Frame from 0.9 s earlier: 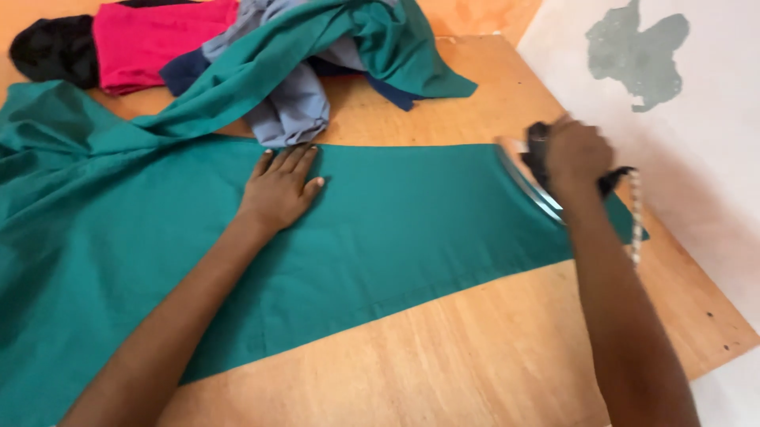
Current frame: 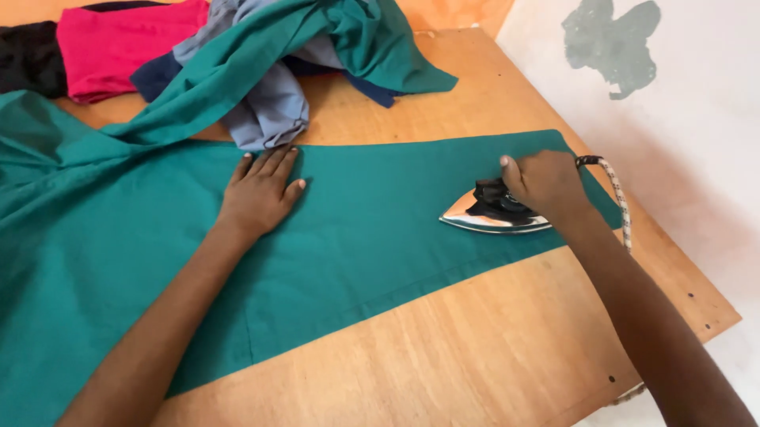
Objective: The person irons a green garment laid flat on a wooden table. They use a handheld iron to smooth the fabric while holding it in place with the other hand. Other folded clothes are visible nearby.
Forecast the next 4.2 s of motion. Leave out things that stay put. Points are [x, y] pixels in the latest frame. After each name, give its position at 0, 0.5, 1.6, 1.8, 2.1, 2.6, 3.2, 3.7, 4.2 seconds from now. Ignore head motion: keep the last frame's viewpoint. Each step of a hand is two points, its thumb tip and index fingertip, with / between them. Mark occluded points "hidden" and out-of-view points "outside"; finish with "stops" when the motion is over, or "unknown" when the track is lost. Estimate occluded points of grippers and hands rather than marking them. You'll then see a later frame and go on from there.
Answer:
black and silver clothes iron: [508, 208] [526, 206] [457, 199] [461, 216] [436, 201] [371, 237] [331, 276] [321, 220] [301, 214]
left hand: [301, 179]/[291, 145] [302, 181]/[292, 147] [301, 180]/[289, 147] [301, 182]/[289, 148] [299, 184]/[293, 154] [241, 305]/[239, 252] [148, 316]/[143, 259] [153, 321]/[147, 267] [140, 319]/[128, 256]
right hand: [517, 159]/[536, 174] [528, 163]/[551, 185] [454, 149]/[475, 177] [454, 172]/[476, 188] [430, 146]/[452, 175] [351, 187]/[382, 202] [306, 227]/[347, 238] [300, 164]/[332, 179] [276, 162]/[313, 179]

